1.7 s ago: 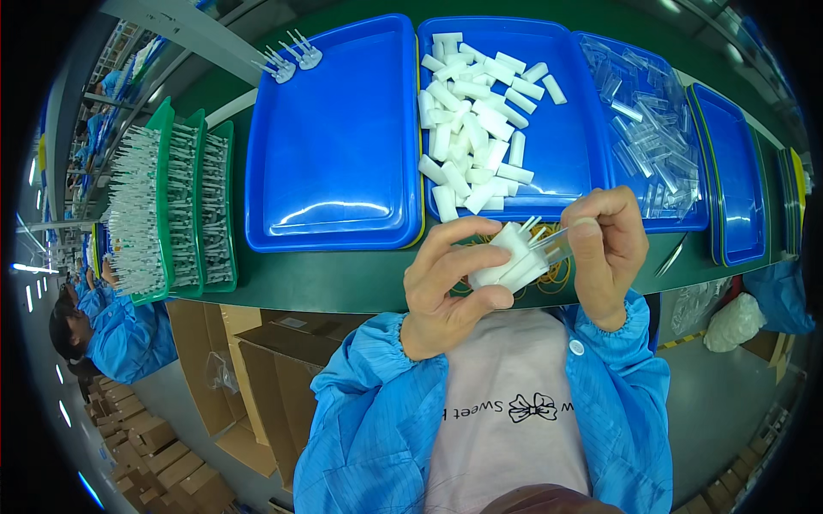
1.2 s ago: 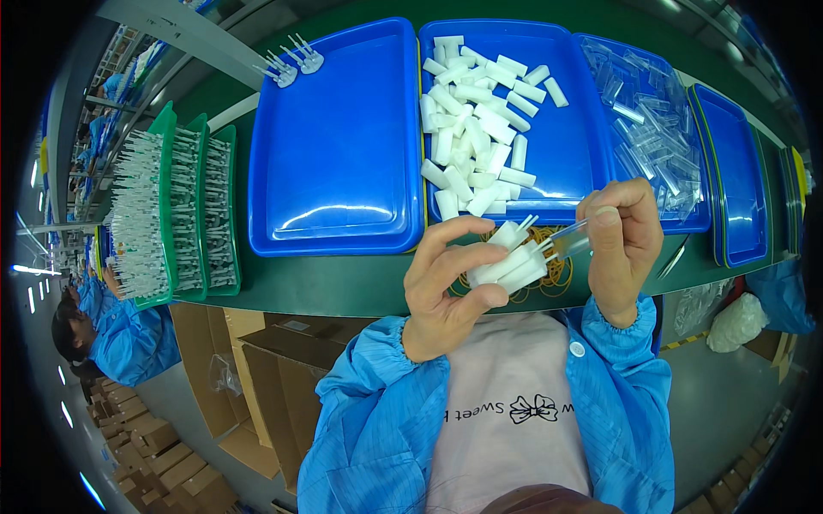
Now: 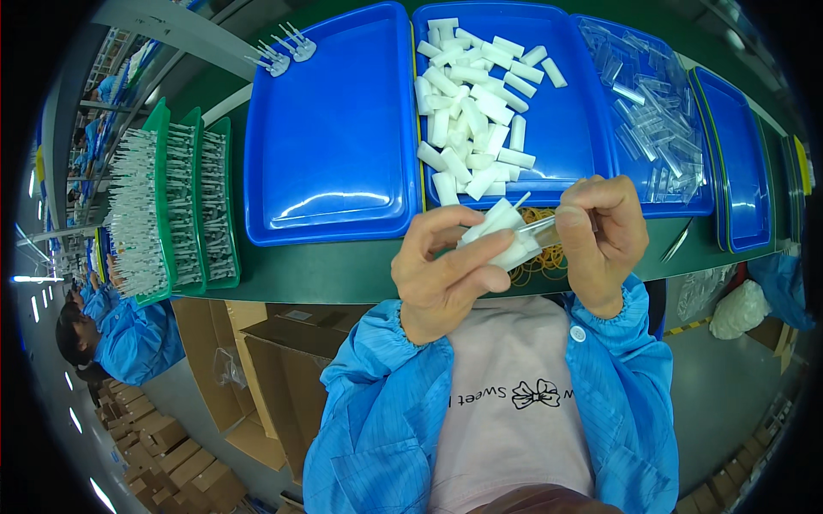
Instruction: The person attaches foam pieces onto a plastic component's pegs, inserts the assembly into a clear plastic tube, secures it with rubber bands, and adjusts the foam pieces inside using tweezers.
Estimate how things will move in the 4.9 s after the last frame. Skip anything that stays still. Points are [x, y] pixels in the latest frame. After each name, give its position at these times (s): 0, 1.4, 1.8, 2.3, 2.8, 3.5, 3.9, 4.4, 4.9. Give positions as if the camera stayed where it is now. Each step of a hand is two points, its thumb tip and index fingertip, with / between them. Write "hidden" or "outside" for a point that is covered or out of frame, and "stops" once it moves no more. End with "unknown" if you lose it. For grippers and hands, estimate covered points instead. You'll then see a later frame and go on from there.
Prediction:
plastic peg component with white foam pieces: [499, 238] [492, 216] [508, 222] [484, 220] [486, 210] [527, 235] [532, 234] [529, 236] [522, 243]
clear plastic tube: [544, 231] [545, 206] [517, 235] hidden hidden hidden hidden hidden hidden
clear plastic tube: hidden hidden hidden hidden hidden [591, 218] [589, 220] [584, 216] [569, 235]
left hand: [511, 282]/[503, 233] [477, 254]/[450, 206] [490, 252]/[469, 216] [468, 251]/[453, 210] [467, 231]/[450, 181] [510, 272]/[515, 220] [514, 274]/[521, 227] [509, 268]/[529, 235] [501, 273]/[527, 240]
right hand: [552, 208]/[567, 207] [564, 202]/[551, 170] [543, 226]/[549, 215] [623, 159]/[624, 134] [636, 146]/[641, 135] [609, 214]/[606, 201] [604, 219]/[602, 205] [597, 211]/[594, 196] [587, 236]/[592, 216]

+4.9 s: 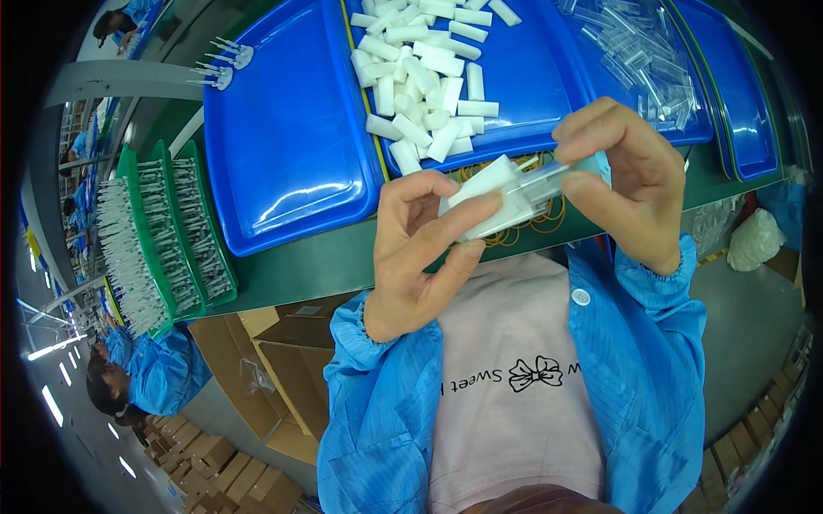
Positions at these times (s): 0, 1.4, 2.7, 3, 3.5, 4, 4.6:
plastic peg component with white foam pieces: [490, 200] [515, 199] [521, 181] [521, 180] [515, 178] [502, 161] [516, 181]
clear plastic tube: [540, 184] [526, 217] hidden hidden hidden hidden hidden
clear plastic tube: hidden hidden [593, 133] [575, 150] [556, 150] [559, 151] [529, 200]
left hand: [473, 239]/[492, 198] [488, 247]/[470, 175] [509, 228]/[494, 165] [509, 226]/[509, 174] [503, 221]/[519, 180] [481, 210]/[458, 157] [498, 225]/[474, 168]
right hand: [563, 182]/[564, 156] [561, 207]/[580, 184] [604, 117]/[587, 118] [582, 132]/[569, 134] [561, 127]/[553, 133] [575, 151]/[563, 123] [549, 198]/[571, 177]

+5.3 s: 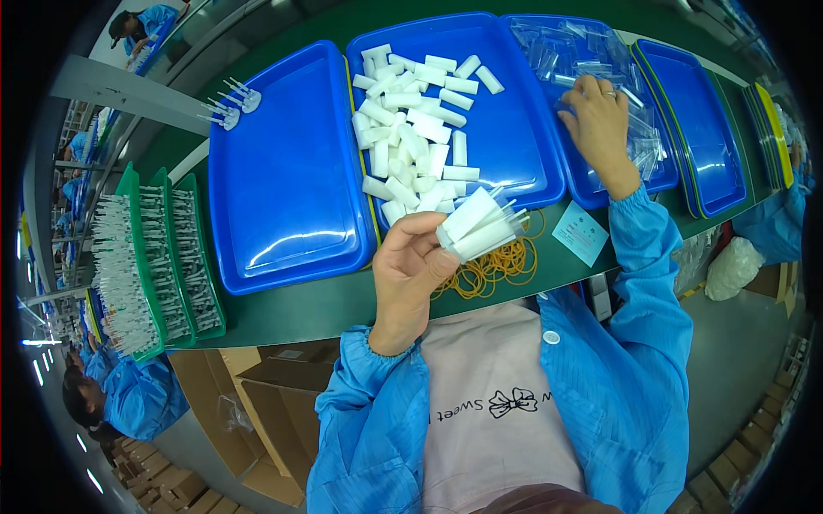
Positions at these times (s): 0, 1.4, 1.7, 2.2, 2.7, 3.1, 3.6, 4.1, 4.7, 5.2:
plastic peg component with white foam pieces: [477, 226] [502, 244] [490, 215] [457, 240] [453, 259] [442, 229] [453, 241] [486, 235] [488, 242] [494, 251]
clear plastic tube: hidden [553, 216] [539, 203] [504, 245] [472, 275] hidden hidden hidden hidden hidden
clear plastic tube: hidden hidden hidden hidden hidden hidden hidden [558, 191] [562, 205] [558, 226]
left hand: [457, 256]/[443, 215] [478, 281]/[492, 242] [464, 256]/[454, 208] [442, 265]/[420, 214] [445, 293]/[415, 246] [423, 254]/[406, 201] [422, 269]/[406, 210] [477, 277]/[443, 211] [477, 284]/[459, 228] [483, 288]/[478, 241]
right hand: [569, 109]/[569, 93] [560, 228]/[570, 168] [577, 205]/[570, 168] [533, 249]/[536, 232] [507, 284]/[508, 268] [553, 121]/[560, 87] [573, 115]/[572, 99] [579, 175]/[569, 159] [580, 193]/[571, 176] [577, 219]/[566, 199]

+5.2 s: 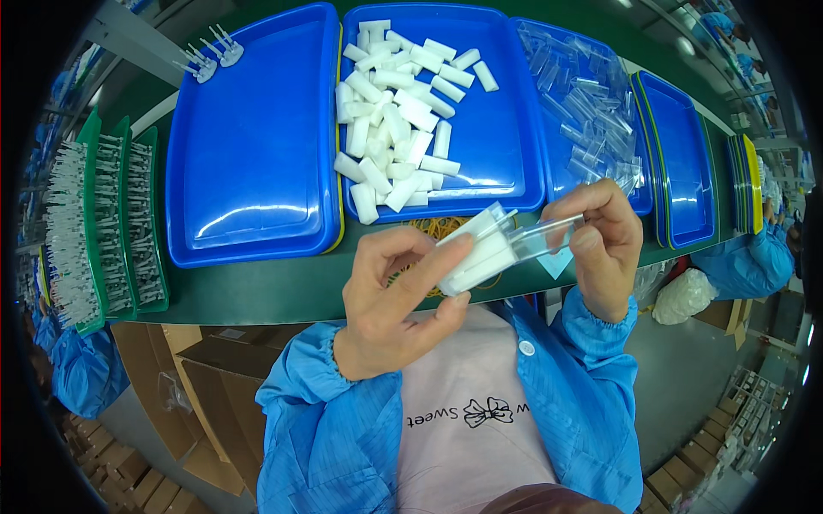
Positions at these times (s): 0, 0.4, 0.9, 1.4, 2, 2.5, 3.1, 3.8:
plastic peg component with white foam pieces: [476, 253] [486, 256] [500, 278] [494, 276] [463, 289] [379, 235] [492, 271] [504, 297]
clear plastic tube: [547, 238] [567, 255] [564, 271] [509, 225] hidden hidden hidden hidden
left hand: [457, 291]/[464, 241] [451, 298]/[480, 257] [465, 314]/[503, 274] [488, 261]/[517, 244] [482, 277]/[509, 254] [413, 229]/[412, 182] [508, 313]/[512, 244] [511, 333]/[524, 289]
right hand: [570, 233]/[557, 211] [609, 266]/[583, 220] [582, 287]/[581, 243] [494, 344]/[523, 201] [468, 342]/[465, 280] [516, 243]/[517, 239] [548, 244]/[543, 238] [489, 263]/[487, 256]

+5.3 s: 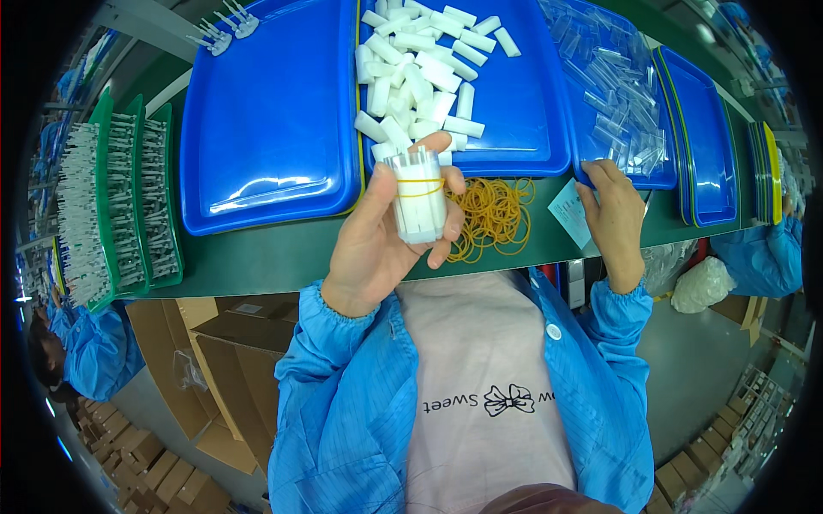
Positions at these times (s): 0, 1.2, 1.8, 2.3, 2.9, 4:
plastic peg component with white foam pieces: [418, 198] [431, 180] [442, 175] [478, 189] [461, 204] [470, 224]
yellow rubber band: [419, 188] [433, 186] [442, 185] [479, 199] [466, 215] [472, 242]
left hand: [369, 157]/[442, 136] [401, 174]/[445, 141] [403, 166]/[454, 137] [455, 183]/[480, 160] [448, 197]/[479, 158] [464, 215]/[489, 181]
right hand: [583, 185]/[588, 166] [671, 172]/[691, 152] [679, 197]/[693, 178] [720, 443]/[753, 418] [677, 201]/[676, 194] [605, 202]/[599, 171]

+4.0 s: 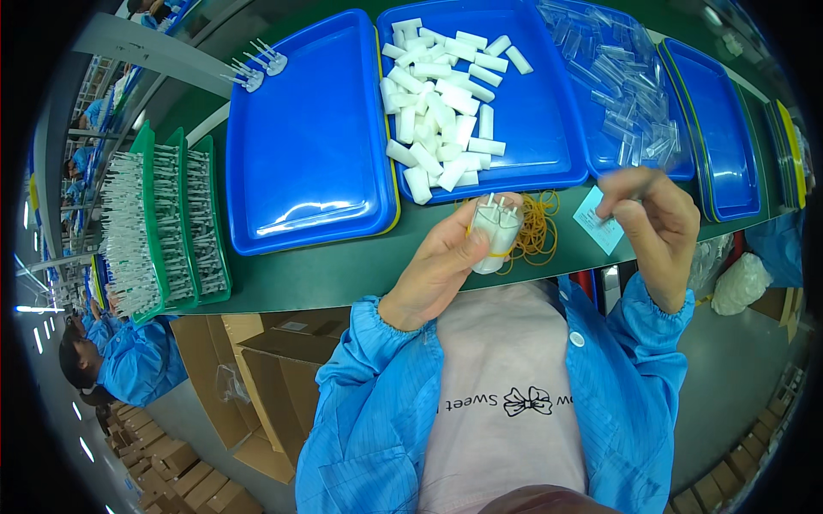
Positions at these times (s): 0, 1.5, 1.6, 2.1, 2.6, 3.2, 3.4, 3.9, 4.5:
plastic peg component with white foam pieces: [494, 236] [497, 241] [500, 242] [502, 249] [500, 246] [493, 242] [492, 246] [509, 262] [508, 254]
yellow rubber band: [496, 253] [485, 256] [487, 257] [488, 263] [485, 259] [478, 258] [473, 259] [512, 282] [504, 269]
metal tweezers: hidden [590, 194] [594, 197] [594, 196] [599, 183] [595, 197] [602, 176] [584, 189] [596, 174]
left hand: [485, 228]/[511, 196] [539, 283]/[520, 210] [539, 287]/[521, 213] [539, 290]/[524, 223] [538, 287]/[522, 218] [521, 288]/[520, 226] [515, 280]/[522, 226] [505, 261]/[526, 223] [491, 222]/[525, 219]
right hand: [615, 205]/[607, 176] [576, 201]/[550, 217] [568, 210]/[549, 219] [572, 211]/[551, 224] [587, 189]/[564, 207] [557, 218]/[540, 226] [595, 181]/[565, 200] [568, 201]/[550, 229] [585, 175]/[564, 202]

